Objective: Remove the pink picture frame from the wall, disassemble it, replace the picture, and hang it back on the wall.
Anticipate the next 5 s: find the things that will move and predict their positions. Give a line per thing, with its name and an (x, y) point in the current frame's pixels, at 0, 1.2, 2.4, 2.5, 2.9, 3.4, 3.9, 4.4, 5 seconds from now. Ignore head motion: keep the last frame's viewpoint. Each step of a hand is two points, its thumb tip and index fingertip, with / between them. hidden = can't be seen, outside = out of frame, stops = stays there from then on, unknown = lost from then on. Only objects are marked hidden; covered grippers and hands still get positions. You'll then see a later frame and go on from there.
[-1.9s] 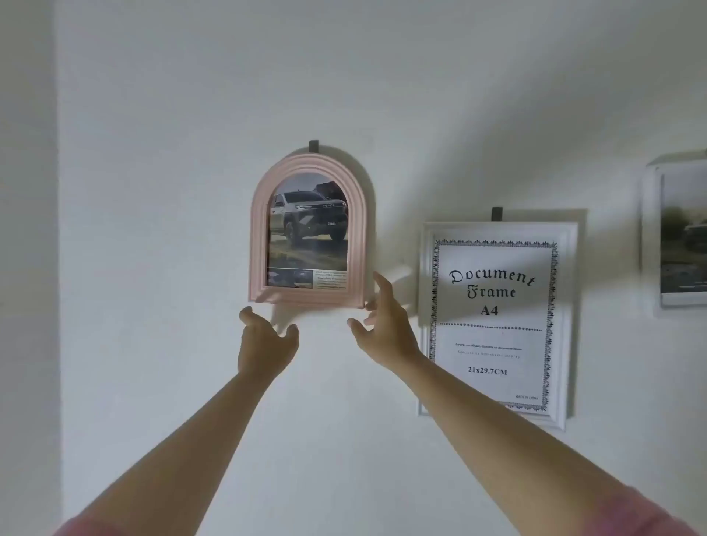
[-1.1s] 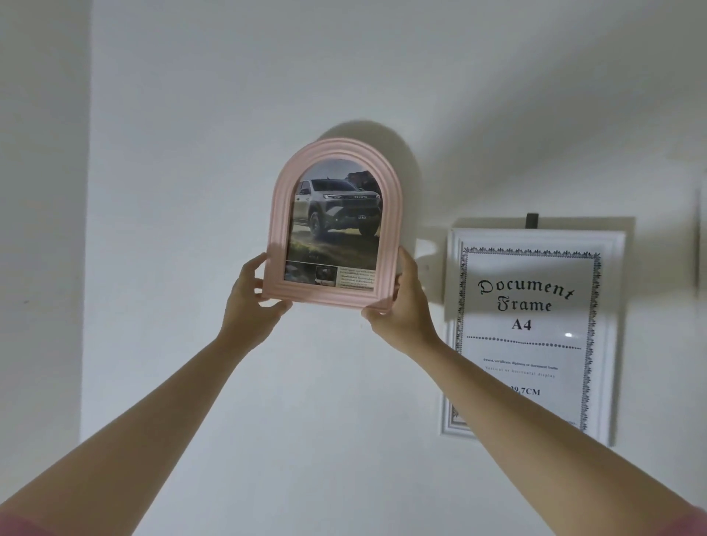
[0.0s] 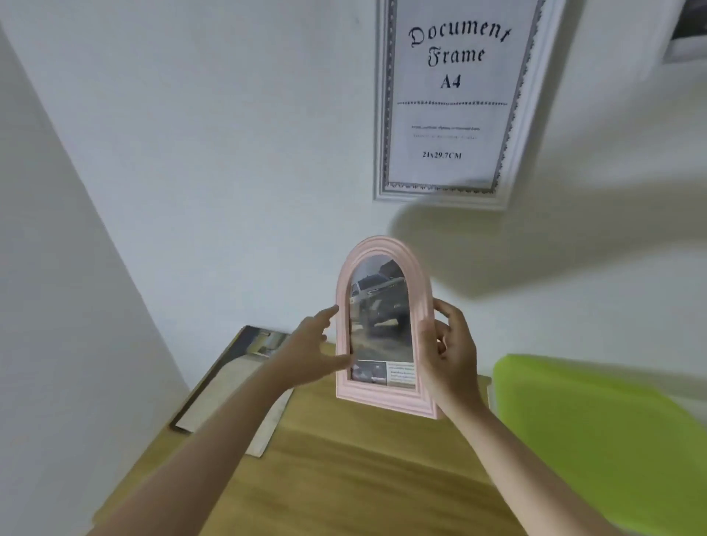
pink arched picture frame: (383, 326) (416, 456) (394, 535) outside outside (390, 535) (391, 533) outside (388, 528)
brown arched backing board: hidden (403, 450) (389, 532) (389, 534) outside (391, 535) (392, 524) (393, 526) (388, 520)
left hand: (357, 358)/(340, 302) (354, 393)/(363, 378) outside/(330, 530) outside/(331, 529) outside/(329, 532) outside/(329, 524) outside/(332, 510) outside/(338, 512) outside/(331, 511)
right hand: (419, 320)/(420, 307) (457, 458)/(464, 433) outside/(446, 529) (423, 534)/(437, 500) (388, 467)/(395, 439) (389, 472)/(396, 439) (396, 467)/(394, 431) (405, 472)/(411, 437) outside

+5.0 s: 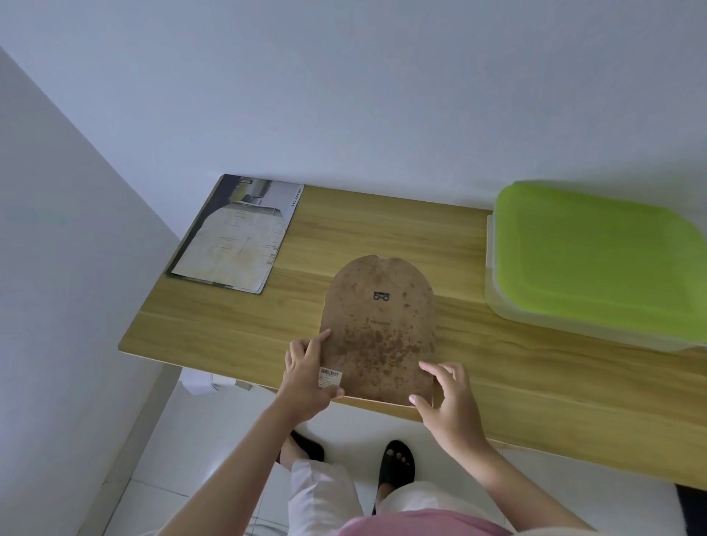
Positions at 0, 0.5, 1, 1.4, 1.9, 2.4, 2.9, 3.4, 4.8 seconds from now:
pink arched picture frame: (378, 335) (316, 307) (309, 308) stops
brown arched backing board: (379, 330) (316, 304) (331, 291) (419, 327) (425, 340) (427, 332) stops
arched silver truck picture with dashboard photos on the back: hidden hidden (311, 308) (311, 308) (311, 308) (311, 308) (306, 305) (306, 303) (489, 394)
left hand: (346, 388)/(326, 326) (280, 353)/(267, 298) (294, 346)/(276, 282) (389, 382)/(366, 322) (388, 386)/(375, 352) (314, 357)/(304, 333) (293, 344)/(266, 313) (293, 344)/(266, 314) (431, 411)/(432, 372)
right hand: (411, 400)/(418, 368) (341, 358)/(350, 330) (363, 351)/(371, 322) (459, 393)/(465, 360) (463, 403)/(468, 378) (396, 333)/(397, 313) (339, 296)/(358, 274) (335, 300)/(355, 269) (532, 396)/(539, 374)

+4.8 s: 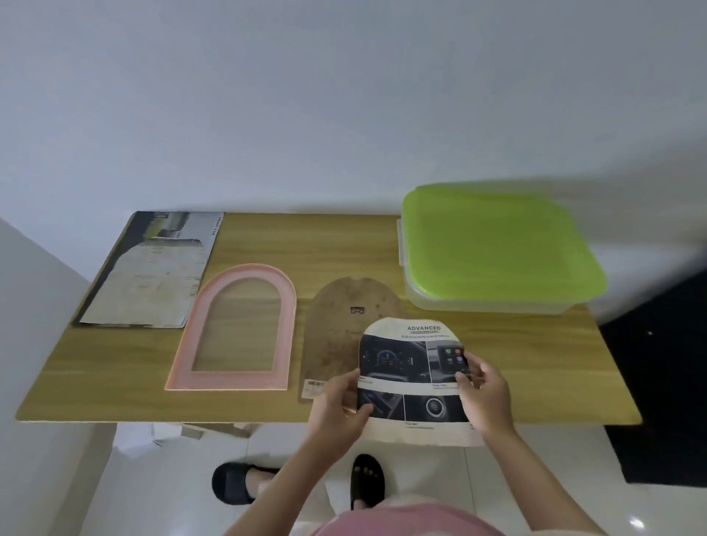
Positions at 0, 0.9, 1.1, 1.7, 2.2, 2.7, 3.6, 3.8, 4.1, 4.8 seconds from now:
arched silver truck picture with dashboard photos on the back: (418, 381) (478, 373) (484, 374) (482, 365) stops
arched dark truck picture with a beige back: (145, 283) (145, 283) (145, 283) (145, 283) (145, 283) (160, 289) (144, 261) (180, 282) (235, 317) (243, 335)
left hand: (368, 409)/(364, 371) (440, 393)/(433, 361) (419, 380)/(421, 360) (186, 346)/(181, 326) (105, 314)/(94, 294) (126, 316)/(107, 291) (83, 288)/(83, 275) (122, 310)/(119, 291) (181, 345)/(181, 327) (194, 370)/(187, 351)
right hand: (459, 377)/(463, 355) (507, 371)/(523, 356) (486, 364)/(495, 347) (252, 309)/(254, 295) (169, 268)/(187, 245) (171, 276)/(200, 242) (175, 225)/(186, 201) (213, 245)/(225, 223) (258, 282)/(274, 257) (272, 309)/(284, 287)

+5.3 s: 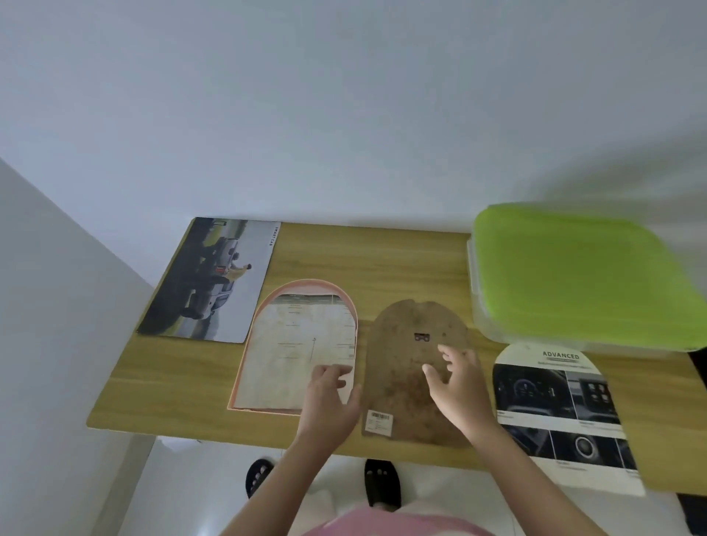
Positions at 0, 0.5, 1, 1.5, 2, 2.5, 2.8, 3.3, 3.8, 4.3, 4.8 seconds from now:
brown arched backing board: (421, 372) (423, 374) (406, 367) (310, 356) (301, 351) (304, 349) stops
left hand: (358, 381)/(350, 363) (398, 402)/(374, 375) (371, 399)/(350, 356) (272, 386)/(252, 353) (251, 380)/(249, 351) (249, 371)/(253, 346) (252, 370)/(256, 339) (254, 373)/(264, 334) (248, 374)/(270, 306) stops
right hand: (426, 363)/(438, 344) (460, 388)/(484, 368) (446, 384)/(470, 356) (344, 364)/(364, 336) (332, 374)/(351, 347) (331, 384)/(355, 354) (328, 389)/(355, 352) (325, 392)/(354, 332) (323, 385)/(343, 302) (321, 376)/(344, 304) (317, 360)/(334, 288)

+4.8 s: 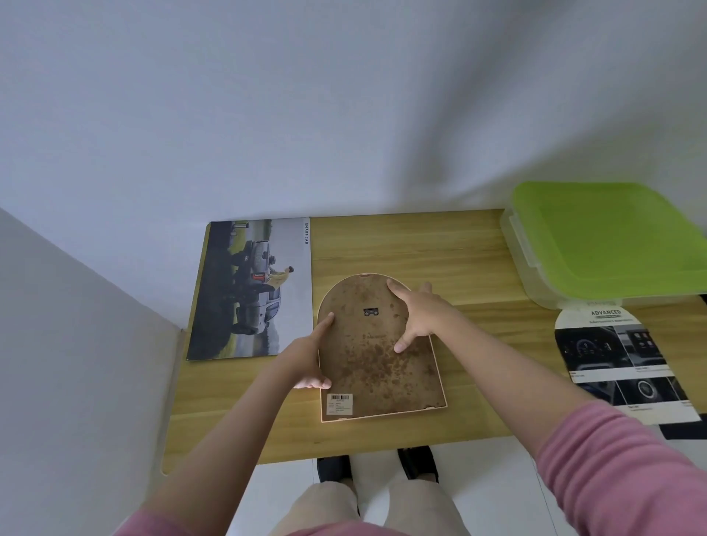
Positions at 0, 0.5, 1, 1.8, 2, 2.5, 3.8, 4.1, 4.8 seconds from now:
pink arched picture frame: (378, 348) (377, 347) (376, 346) (372, 347) (374, 361) (392, 316) (374, 251) (361, 227) outside
brown arched backing board: (378, 348) (377, 347) (376, 346) (372, 347) (374, 360) (393, 315) hidden hidden hidden
arched dark truck picture with a beige back: hidden hidden hidden hidden hidden hidden (374, 245) (359, 222) outside
left hand: (328, 386)/(330, 309) (327, 384)/(329, 312) (329, 384)/(329, 314) (328, 384)/(323, 325) (334, 395)/(327, 343) (342, 358)/(342, 304) (405, 319)/(397, 280) (401, 305)/(399, 269) (177, 27)/outside
right hand: (398, 356)/(391, 280) (395, 356)/(377, 276) (395, 351)/(358, 278) (399, 361)/(414, 331) (402, 361)/(418, 340) (425, 317)/(447, 288) (392, 241)/(452, 171) (407, 231)/(459, 172) outside

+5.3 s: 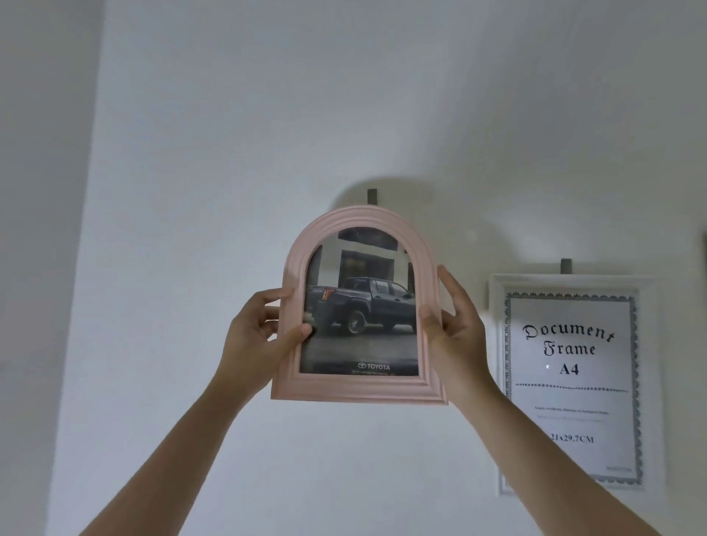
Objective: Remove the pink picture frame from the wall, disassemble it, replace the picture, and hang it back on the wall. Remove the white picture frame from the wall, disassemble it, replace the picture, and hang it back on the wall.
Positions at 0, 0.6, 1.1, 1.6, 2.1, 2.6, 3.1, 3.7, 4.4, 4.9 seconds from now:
pink arched picture frame: (360, 306) (368, 287) (369, 282) (366, 282) stops
arched dark truck picture with a beige back: (360, 303) (368, 285) (369, 282) (366, 282) stops
white A4 document frame: (576, 384) (576, 384) (576, 384) (576, 384) (576, 384) (576, 384) (557, 373) (583, 394) outside outside
left hand: (310, 326)/(295, 294) (324, 304)/(311, 278) (322, 333)/(312, 311) (320, 333)/(310, 311) (339, 383)/(317, 352) (489, 451)/(466, 409) (514, 472)/(504, 430) (500, 502)/(506, 447) outside outside
right hand: (424, 308)/(438, 266) (421, 293)/(435, 260) (422, 330)/(436, 301) (418, 331)/(430, 302) (439, 361)/(459, 324) (610, 431)/(631, 395) (633, 468)/(659, 427) (698, 480)/(705, 428) outside outside

